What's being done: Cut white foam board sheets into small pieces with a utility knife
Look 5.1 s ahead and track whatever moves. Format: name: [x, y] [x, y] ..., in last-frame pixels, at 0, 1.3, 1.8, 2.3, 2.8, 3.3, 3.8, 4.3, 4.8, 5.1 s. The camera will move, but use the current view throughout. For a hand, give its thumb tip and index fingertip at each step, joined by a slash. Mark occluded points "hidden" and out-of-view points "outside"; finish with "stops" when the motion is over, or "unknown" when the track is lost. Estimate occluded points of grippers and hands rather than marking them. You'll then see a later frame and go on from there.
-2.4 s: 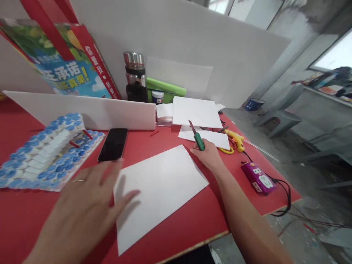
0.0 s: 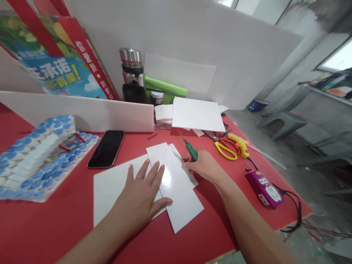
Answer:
green utility knife: [193, 153] [189, 155] [189, 155] [189, 155] [189, 156] [196, 152] [200, 157] stops
long glossy white foam board strip: [174, 184] [168, 185] [168, 184] [160, 190] stops
small white foam board rectangle: [199, 133] [199, 133] [199, 133] [199, 133] [199, 133] [199, 133] [197, 130] [198, 134] [190, 182] [190, 182]
right hand: [184, 165]/[190, 162] [182, 166]/[189, 163] [181, 166]/[190, 162] [182, 166]/[190, 163] [181, 166]/[189, 163] [192, 155]/[201, 157] [197, 134]/[201, 134] [206, 144]/[205, 142] [206, 181]/[197, 178] [205, 183]/[195, 178]

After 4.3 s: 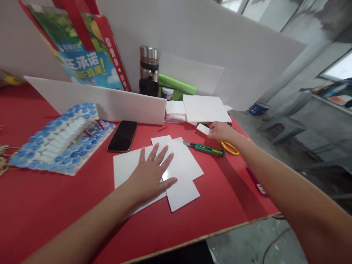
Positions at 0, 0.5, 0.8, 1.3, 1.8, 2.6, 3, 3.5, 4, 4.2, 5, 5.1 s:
small white foam board rectangle: [203, 129] [197, 169] [197, 169] [193, 173] [195, 171] [193, 172] stops
right hand: [211, 138]/[210, 137] [210, 169]/[203, 167] [209, 171]/[200, 167] [205, 173]/[199, 169] [203, 173]/[197, 168] [203, 172]/[199, 172] [202, 173]/[199, 174] stops

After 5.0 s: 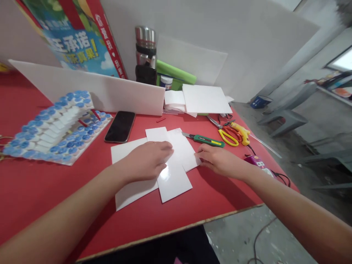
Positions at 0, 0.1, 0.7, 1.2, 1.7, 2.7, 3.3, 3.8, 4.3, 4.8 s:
left hand: [166, 163]/[173, 157] [169, 167]/[173, 156] [177, 166]/[174, 150] [177, 166]/[173, 150] unknown
right hand: [201, 162]/[198, 166] [201, 162]/[198, 166] [202, 161]/[198, 165] [202, 161]/[199, 165] [202, 161]/[196, 164] [201, 164]/[192, 155] [201, 163]/[194, 158] [199, 162]/[195, 160] [197, 154]/[202, 152] [199, 163]/[191, 155]

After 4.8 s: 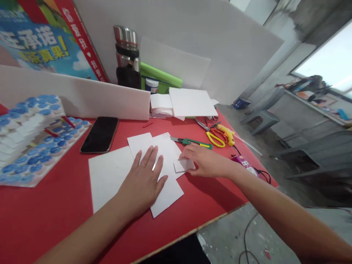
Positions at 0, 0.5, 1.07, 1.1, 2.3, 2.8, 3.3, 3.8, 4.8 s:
green utility knife: [193, 143] [193, 143] [180, 142] [178, 142] [171, 165] [187, 198] [205, 202] [165, 148] [184, 198]
small white foam board rectangle: [184, 165] [190, 132] stops
left hand: [166, 174]/[163, 157] [162, 175]/[161, 158] [161, 175]/[154, 152] [161, 175]/[154, 152] [160, 171]/[155, 153] stops
right hand: [190, 169]/[181, 162] [192, 145]/[193, 141] [178, 143]/[179, 148] [176, 143]/[176, 148] [169, 164]/[166, 157] [193, 205]/[183, 181] [209, 205]/[197, 178] [159, 143]/[157, 132] [189, 200]/[181, 175]

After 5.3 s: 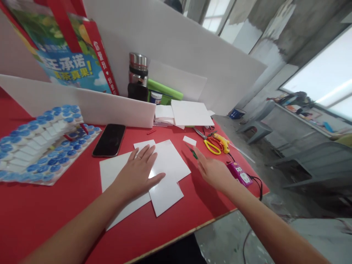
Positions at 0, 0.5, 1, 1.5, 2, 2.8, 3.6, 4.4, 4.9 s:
large white foam board sheet: [141, 177] [141, 177] [152, 170] [154, 172] [155, 171] [152, 161] [152, 166] [150, 168] [152, 166]
green utility knife: [196, 155] [190, 146] stops
long glossy white foam board strip: [158, 176] [158, 176] [172, 169] [172, 169] [172, 169] [166, 156] [165, 167] [166, 165] [162, 162]
medium white foam board rectangle: hidden [177, 161] [190, 152] [196, 152] [200, 146] [203, 149] stops
thin white foam sliver: hidden hidden [188, 170] [188, 170] [188, 170] [171, 132] [180, 133] [181, 175] [182, 171]
left hand: [163, 174]/[157, 155] [162, 172]/[158, 146] [160, 173]/[155, 152] [160, 176]/[156, 153] [159, 174]/[152, 151] [150, 159]/[141, 140] [154, 164]/[149, 145] [154, 161]/[145, 145] [165, 174]/[157, 147]
right hand: [201, 165]/[196, 148] [174, 159]/[178, 156] [192, 145]/[191, 146] [200, 146]/[201, 148] [206, 139]/[205, 141] [172, 134]/[172, 144] [177, 136]/[177, 142] [177, 179]/[187, 188] [176, 173]/[183, 183]

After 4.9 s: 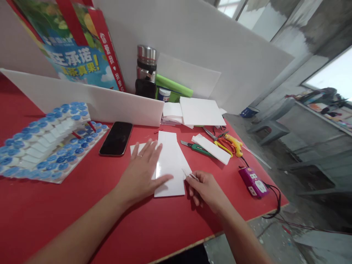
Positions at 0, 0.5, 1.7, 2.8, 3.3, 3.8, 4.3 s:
large white foam board sheet: [158, 170] [158, 170] [158, 170] [158, 170] [158, 170] [158, 170] [168, 164]
long glossy white foam board strip: [169, 163] [171, 160] [175, 158] [168, 146] [197, 157] [216, 151] [219, 153]
thin white foam sliver: [190, 175] [183, 180] hidden hidden hidden hidden hidden
left hand: [172, 177]/[164, 147] [180, 194]/[180, 167] [158, 182]/[180, 163] [158, 155]/[163, 150] [173, 185]/[192, 167] [166, 189]/[156, 149] [130, 134]/[137, 129]
right hand: [184, 176]/[191, 187] [181, 174]/[188, 187] [245, 191]/[239, 188] unknown

